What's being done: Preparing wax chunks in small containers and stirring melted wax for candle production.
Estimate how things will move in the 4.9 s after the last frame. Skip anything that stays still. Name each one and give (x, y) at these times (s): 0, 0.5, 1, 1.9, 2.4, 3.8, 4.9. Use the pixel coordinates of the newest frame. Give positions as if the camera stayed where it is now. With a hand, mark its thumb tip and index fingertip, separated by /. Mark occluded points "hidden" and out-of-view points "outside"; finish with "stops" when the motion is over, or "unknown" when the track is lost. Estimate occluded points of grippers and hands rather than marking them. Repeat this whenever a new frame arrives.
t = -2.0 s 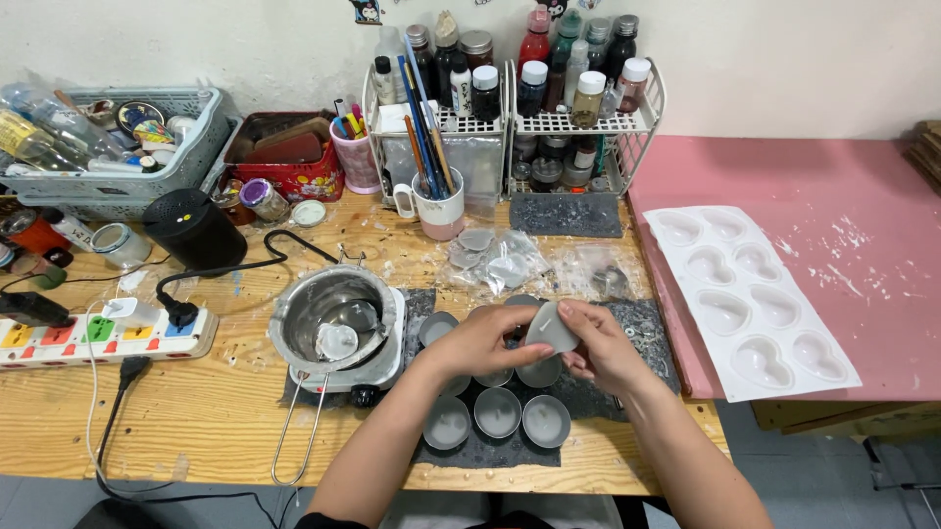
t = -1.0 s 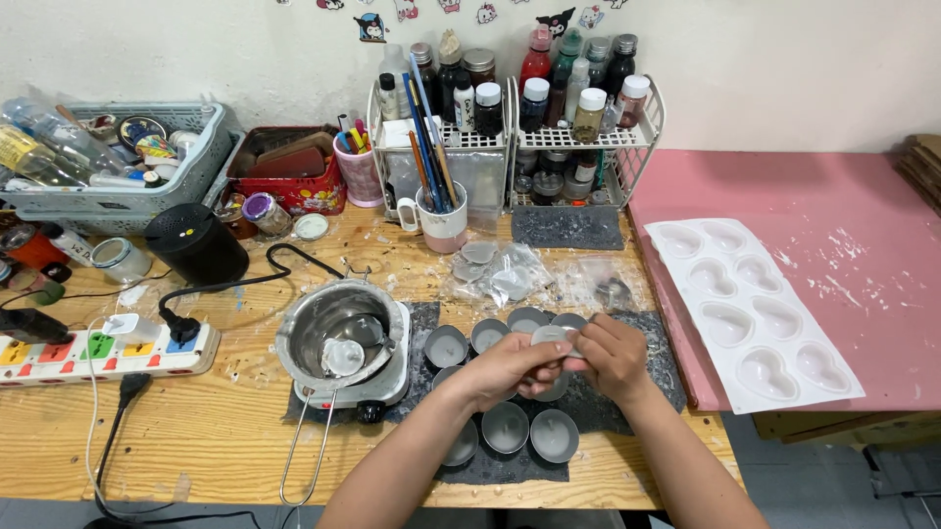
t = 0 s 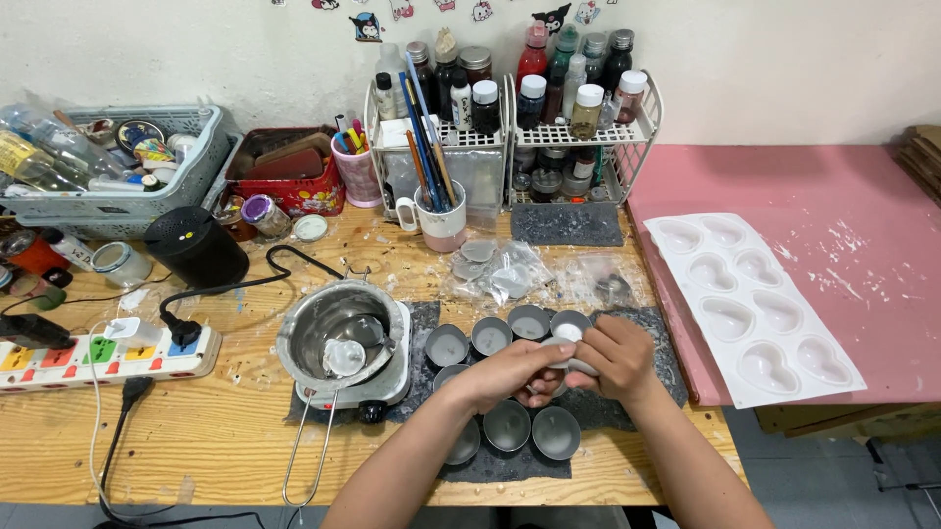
grey wax chunk: (568, 357) (572, 356) (571, 358) (571, 377) (567, 378) (560, 348) (575, 363)
small grey wax fragment: hidden hidden hidden hidden hidden (530, 350) (545, 374)
left hand: (569, 342)/(541, 372) (572, 354)/(562, 375) (575, 366)/(576, 376) (576, 375)/(563, 410) (576, 378)/(551, 422) (550, 359)/(526, 390) (554, 393)/(527, 389)
right hand: (557, 380)/(578, 347) (586, 357)/(602, 360) (615, 338)/(604, 366) (567, 395)/(593, 378) (603, 360)/(599, 384) (550, 367)/(551, 327) (579, 347)/(568, 352)

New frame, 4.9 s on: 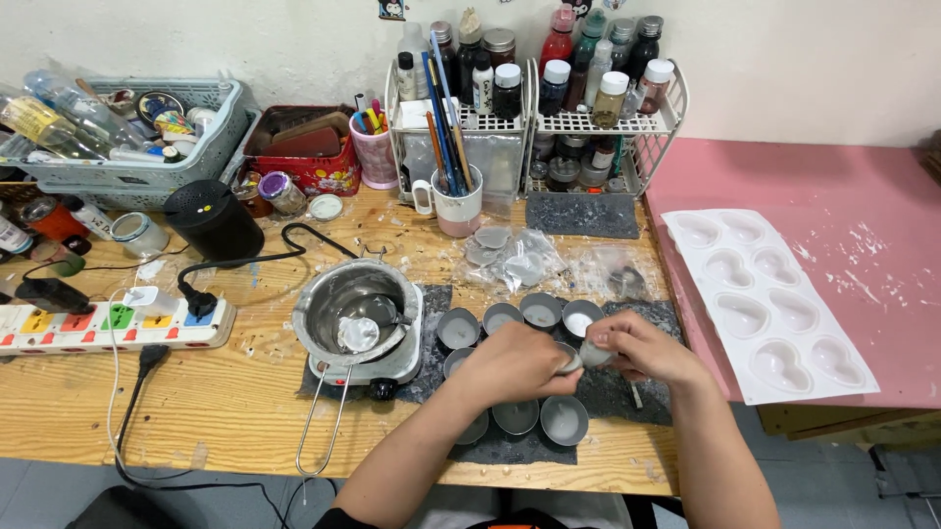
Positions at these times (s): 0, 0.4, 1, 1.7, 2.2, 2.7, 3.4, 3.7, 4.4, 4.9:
grey wax chunk: (595, 353) (661, 312) (623, 305) (604, 313) (599, 313) (596, 303) (584, 300) (585, 301) (603, 313) (596, 305)
small grey wax fragment: (569, 360) (544, 350) (449, 295) (367, 306) hidden hidden hidden hidden hidden hidden
left hand: (578, 379)/(549, 374) (558, 367)/(528, 384) (458, 315)/(441, 294) (352, 304)/(351, 303) (385, 277)/(379, 273) (593, 333)/(567, 289) (567, 322)/(561, 303) (566, 323)/(559, 308) (582, 339)/(564, 325) (580, 327)/(543, 331)
right hand: (600, 337)/(589, 341) (666, 296)/(647, 314) (631, 295)/(615, 315) (609, 303)/(601, 325) (602, 315)/(588, 307) (594, 324)/(591, 281) (587, 317)/(584, 284) (590, 320)/(592, 285) (594, 333)/(594, 321) (596, 313)/(587, 320)

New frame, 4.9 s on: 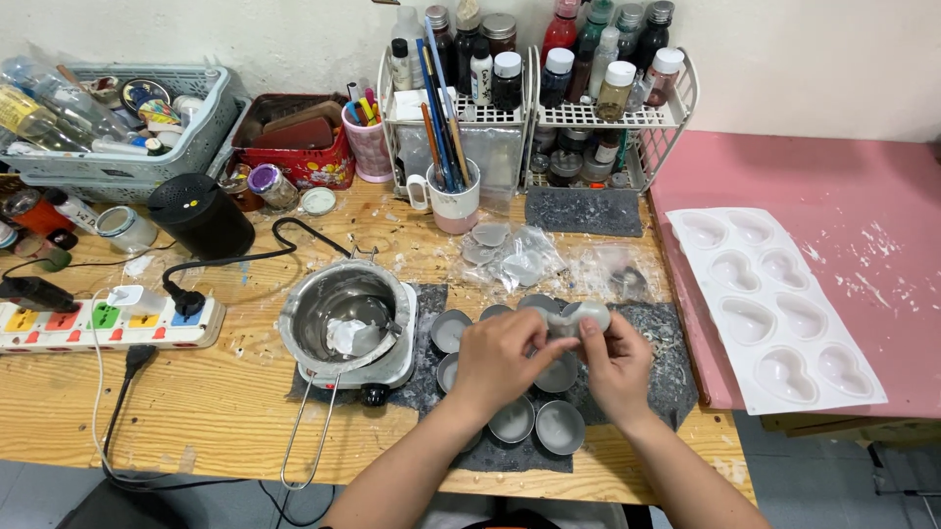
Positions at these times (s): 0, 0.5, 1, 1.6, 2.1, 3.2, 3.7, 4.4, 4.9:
grey wax chunk: (587, 317) (580, 323) (580, 337) (576, 346) (567, 344) (571, 328) (583, 322) stops
left hand: (569, 342)/(530, 345) (569, 343)/(540, 339) (564, 343)/(542, 339) (558, 351)/(543, 354) (549, 349)/(534, 356) (548, 333)/(536, 345) (559, 332)/(547, 323) (550, 337)/(540, 342) (553, 341)/(539, 349)
right hand: (586, 324)/(577, 331) (579, 333)/(567, 338) (570, 343)/(568, 338) (569, 354)/(563, 357) (560, 352)/(559, 353) (563, 331)/(565, 330) (585, 324)/(572, 334) (580, 326)/(575, 337) (585, 323)/(579, 338)

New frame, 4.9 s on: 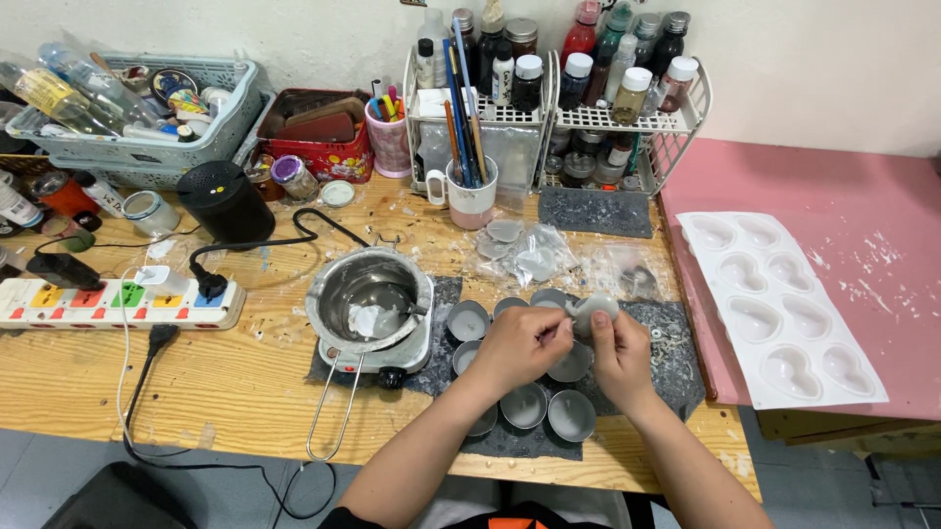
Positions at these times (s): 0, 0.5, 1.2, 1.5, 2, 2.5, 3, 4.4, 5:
grey wax chunk: (594, 313) (591, 317) (624, 298) (614, 307) (448, 286) (384, 294) stops
left hand: (568, 329)/(554, 337) (569, 329)/(561, 340) (563, 323)/(563, 341) (557, 309)/(553, 322) (548, 322)/(546, 308) (554, 318)/(545, 299) (557, 310)/(548, 299) (571, 323)/(564, 317) (569, 329)/(561, 320)
right hand: (598, 314)/(591, 329) (604, 314)/(584, 335) (645, 294)/(624, 314) (602, 318)/(609, 305) (475, 304)/(450, 283) (396, 294)/(388, 287) (490, 279)/(478, 258) (598, 316)/(591, 325) (602, 309)/(596, 324)

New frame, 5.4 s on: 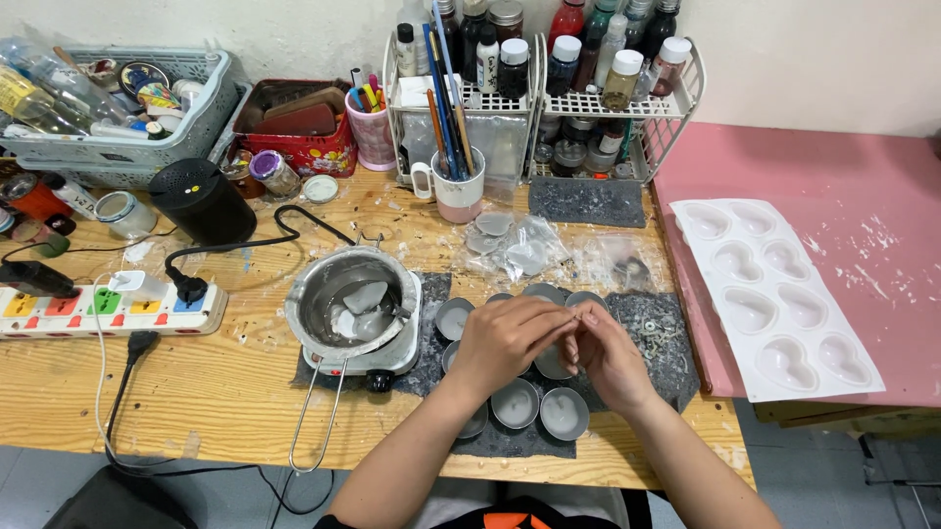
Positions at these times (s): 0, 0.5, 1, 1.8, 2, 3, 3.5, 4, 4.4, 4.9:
left hand: (567, 330)/(568, 317) (559, 327)/(564, 315) (530, 313)/(538, 297) (580, 347)/(585, 323) (580, 342)/(588, 321) (568, 341)/(570, 324) stops
right hand: (590, 312)/(576, 327) (601, 317)/(595, 331) (600, 320)/(596, 336) (594, 332)/(584, 330) (589, 333)/(579, 325) (577, 337)/(571, 334) stops

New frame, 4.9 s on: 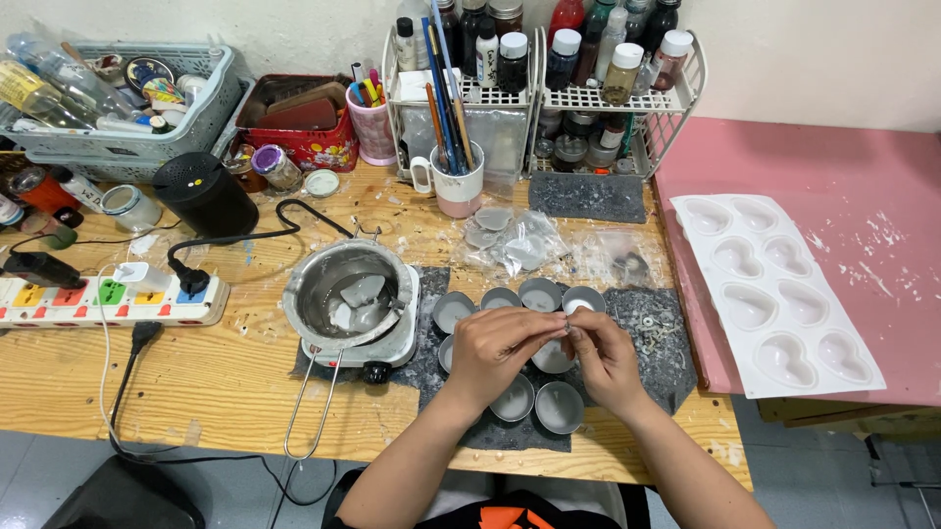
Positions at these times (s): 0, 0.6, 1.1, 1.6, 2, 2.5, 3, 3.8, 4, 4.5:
left hand: (559, 334)/(561, 323) (559, 333)/(560, 323) (557, 332)/(558, 321) (553, 339)/(550, 326) (546, 328)/(544, 315) (555, 336)/(562, 319) (550, 335)/(557, 322) (549, 335)/(545, 325) (551, 330)/(544, 323) (537, 312)/(533, 302)

